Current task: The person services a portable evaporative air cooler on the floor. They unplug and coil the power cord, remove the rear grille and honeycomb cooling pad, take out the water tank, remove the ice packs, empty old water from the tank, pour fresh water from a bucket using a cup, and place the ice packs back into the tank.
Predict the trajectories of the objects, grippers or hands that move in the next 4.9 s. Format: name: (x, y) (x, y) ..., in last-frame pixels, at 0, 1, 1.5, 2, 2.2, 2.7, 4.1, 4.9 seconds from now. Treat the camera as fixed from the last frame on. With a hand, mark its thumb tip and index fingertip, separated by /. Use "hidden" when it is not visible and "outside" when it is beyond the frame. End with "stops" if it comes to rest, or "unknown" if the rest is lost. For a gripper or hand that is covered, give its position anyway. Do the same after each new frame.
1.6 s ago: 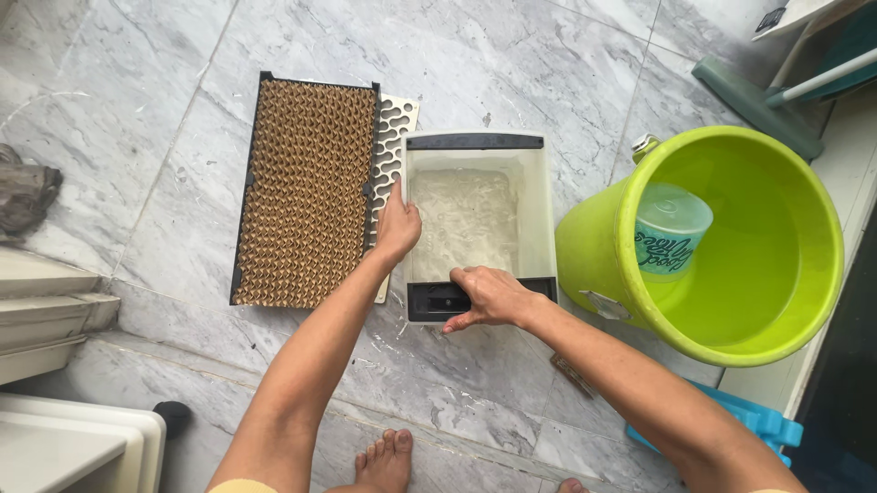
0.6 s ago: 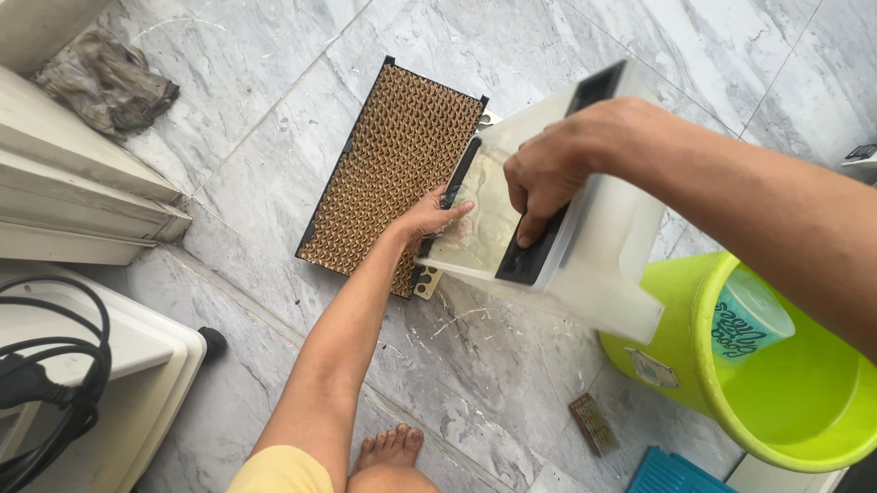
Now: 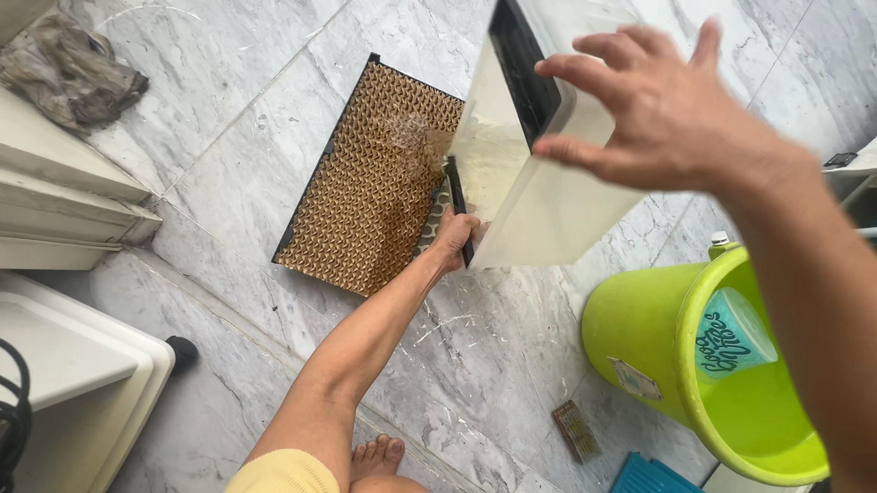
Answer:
translucent water tank with black trim: (548, 144) (565, 110) (532, 150) (512, 193) (512, 219) (532, 235) (528, 262) (528, 266)
turquoise plastic cup: (733, 333) (733, 333) (733, 333) (733, 333) (741, 333) (810, 326) (805, 383) (805, 383)
left hand: (478, 228)/(477, 199) (546, 193)/(550, 195) (472, 225)/(469, 228) (485, 269)/(468, 264) (493, 289)/(464, 280) (584, 245)/(588, 254) (495, 233)/(547, 199) (485, 230)/(539, 203)
right hand: (543, 150)/(550, 67) (493, 115)/(470, 84) (735, 207)/(764, 172) (643, 343)/(707, 290) (682, 331)/(732, 303) (791, 330)/(817, 293) (533, 253)/(565, 219) (520, 265)/(558, 243)

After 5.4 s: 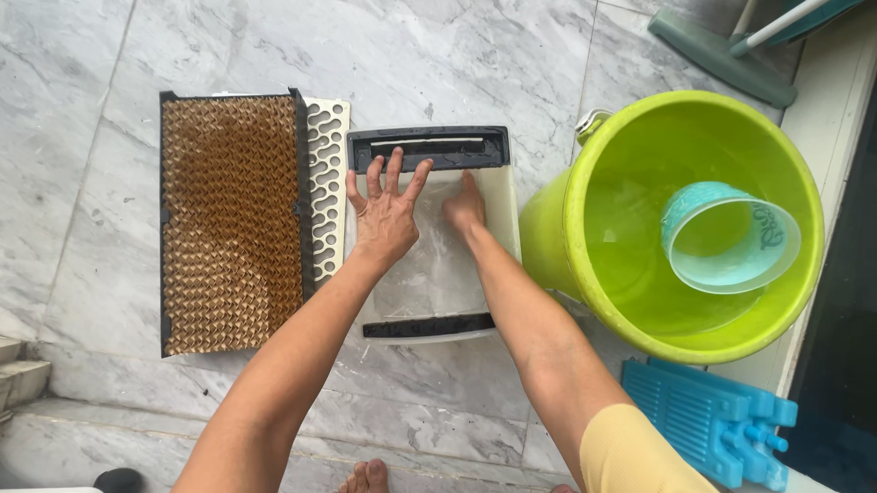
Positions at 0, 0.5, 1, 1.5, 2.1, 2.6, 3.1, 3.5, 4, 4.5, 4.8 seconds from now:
translucent water tank with black trim: (433, 233) (434, 227) (434, 227) (441, 227) (448, 236) (442, 234) (444, 227) (444, 232) (409, 226) (414, 231) (415, 233)
small wooden scrub brush: (556, 363) (556, 363) (539, 361) (452, 198) (395, 204) (409, 255) (452, 292) (414, 246) (441, 205) (435, 273) (430, 273)
left hand: (397, 213)/(428, 161) (404, 224)/(428, 158) (445, 290)/(450, 276) (375, 256)/(363, 194) (383, 286)/(387, 210) (381, 266)/(374, 202) (379, 261)/(376, 189) (378, 255)/(357, 199) (399, 227)/(405, 169) (415, 229)/(428, 163) (422, 229)/(432, 164)
right hand: (445, 192)/(464, 149) (453, 249)/(451, 247) (543, 383)/(541, 341) (431, 230)/(456, 187) (393, 233)/(386, 204) (422, 252)/(412, 224) (449, 295)/(436, 281) (411, 268)/(418, 211) (446, 224)/(438, 199) (444, 271)/(434, 265) (438, 249)/(429, 233)

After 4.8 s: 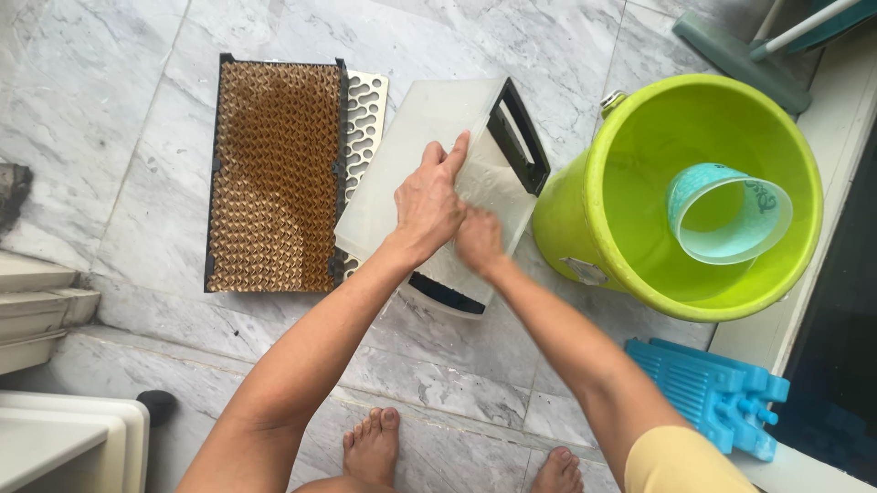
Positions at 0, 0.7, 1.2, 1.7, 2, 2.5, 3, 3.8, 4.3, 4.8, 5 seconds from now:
translucent water tank with black trim: (445, 192) (456, 159) (457, 150) (456, 162) (467, 169) (417, 157) (434, 126) (463, 129) (451, 92) (433, 67) (444, 94)
small wooden scrub brush: (450, 244) (441, 240) (415, 201) (435, 216) (434, 206) (407, 210) (435, 218) (478, 232) (490, 243) (496, 239) (506, 272)
left hand: (449, 195)/(464, 133) (400, 185)/(414, 119) (390, 211)/(383, 167) (395, 163)/(353, 102) (490, 146)/(508, 80) (418, 135)/(407, 104) (378, 169)/(360, 174) (444, 174)/(397, 86) (471, 176)/(521, 182) (462, 136)/(447, 68) (386, 118)/(299, 36)
right hand: (458, 224)/(450, 209) (435, 244)/(438, 241) (410, 208)/(421, 206) (436, 220)/(419, 213) (444, 214)/(420, 201) (398, 217)/(403, 201) (376, 184)/(385, 188) (462, 239)/(483, 211) (480, 252)/(505, 220) (482, 247)/(506, 221) (509, 263)/(510, 244)

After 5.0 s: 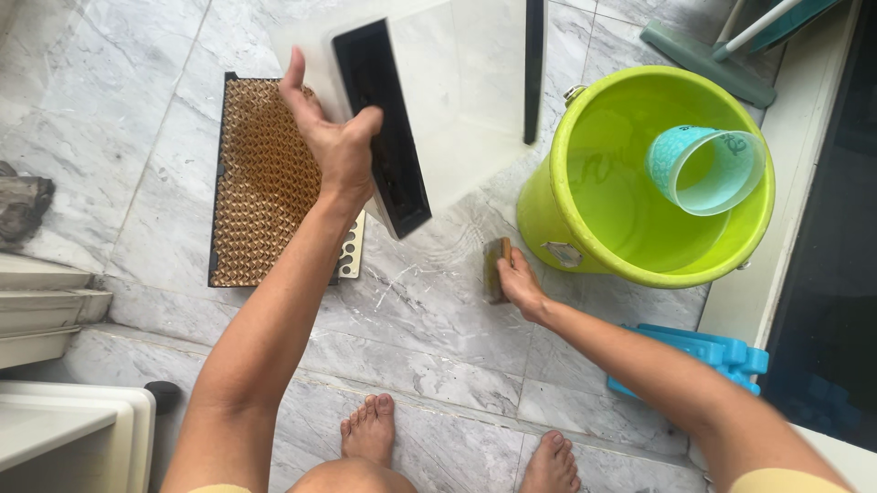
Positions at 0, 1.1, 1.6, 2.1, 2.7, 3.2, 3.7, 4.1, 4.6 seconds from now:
translucent water tank with black trim: (425, 96) (460, 161) (466, 152) (466, 152) (469, 147) (468, 141) (448, 135) (419, 101) (345, 95)
turquoise plastic cup: (704, 170) (704, 170) (704, 170) (658, 147) (618, 140) (593, 118) (676, 101) (655, 146) (630, 148)
small wooden scrub brush: (497, 268) (503, 299) (495, 298) stops
left hand: (372, 117)/(293, 47) (419, 217)/(377, 213) (533, 230)/(548, 184) (528, 226)/(529, 177) (503, 241)/(494, 213) (500, 244)/(494, 214) (479, 224)/(473, 198) (325, 72)/(352, 96) (211, 144)/(245, 115)
right hand: (501, 260)/(501, 243) (505, 296)/(503, 282) (683, 212)/(701, 204) (658, 183)/(684, 151) (670, 174)/(670, 120) (600, 151)/(651, 81) (670, 141)/(749, 96) (639, 199)/(673, 157) (623, 202)/(638, 157)

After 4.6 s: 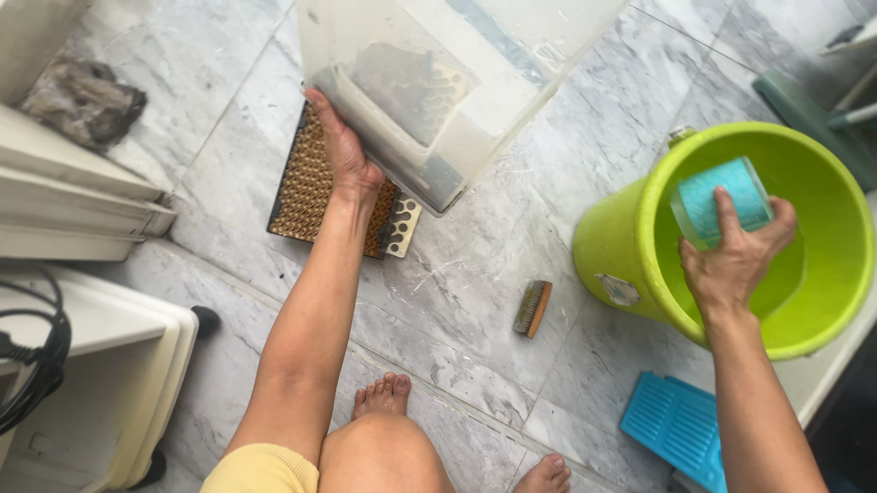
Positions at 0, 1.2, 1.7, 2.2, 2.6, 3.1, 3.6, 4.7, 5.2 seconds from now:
translucent water tank with black trim: (438, 75) (509, 119) (507, 157) (520, 177) (526, 174) stops
turquoise plastic cup: (721, 201) (714, 204) (725, 202) (724, 167) (741, 150) (750, 196) (725, 200) (770, 176) (716, 200)
left hand: (307, 97)/(339, 74) (529, 200)/(527, 178) (499, 256)/(514, 249) (505, 261)/(512, 266) (501, 275)/(514, 257) (530, 285)/(545, 239) (623, 276)/(601, 227) (616, 288)/(611, 235) (624, 257)/(623, 208)
right hand: (686, 249)/(717, 208) (664, 223)/(726, 185) (744, 219)/(745, 210) (717, 191)/(784, 159) (668, 203)/(751, 148) (699, 232)/(738, 183) (742, 221)/(761, 196) (709, 224)/(750, 174) (734, 214)/(753, 193)

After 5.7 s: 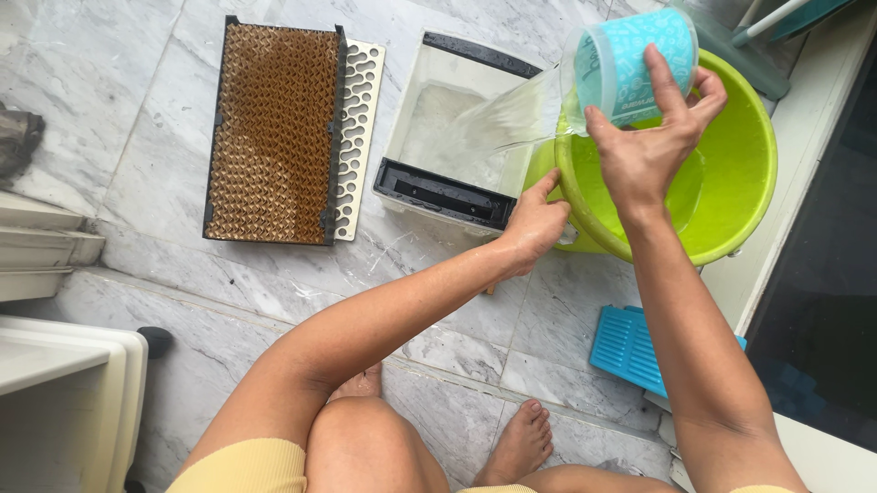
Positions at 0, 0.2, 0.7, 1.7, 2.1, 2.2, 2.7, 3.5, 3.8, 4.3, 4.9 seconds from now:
turquoise plastic cup: (636, 66) (612, 54) (619, 150) (653, 59) (666, 50) (687, 78) (636, 143) (663, 133) (650, 142) (642, 146) (752, 223)
blue ribbed ice pack: (634, 352) (634, 352) (634, 352) (634, 352) (634, 352) (634, 352) (634, 352) (634, 352) (634, 352) (626, 352) (608, 294)
left hand: (565, 204)/(561, 165) (563, 208)/(559, 171) (562, 213)/(561, 171) (570, 212)/(567, 171) (570, 214)/(563, 169) (572, 218)/(561, 169) (599, 218)/(546, 174) (592, 164)/(551, 132) (612, 307)/(608, 254) (610, 362)/(620, 321) (597, 258)/(596, 254)
right hand: (592, 115)/(648, 47) (586, 127)/(598, 77) (600, 175)/(621, 132) (611, 104)/(680, 40) (624, 129)/(644, 73) (640, 146)/(668, 88) (611, 182)/(632, 135) (641, 172)/(653, 118) (634, 177)/(647, 124) (626, 175)/(649, 126) (793, 258)/(811, 229)

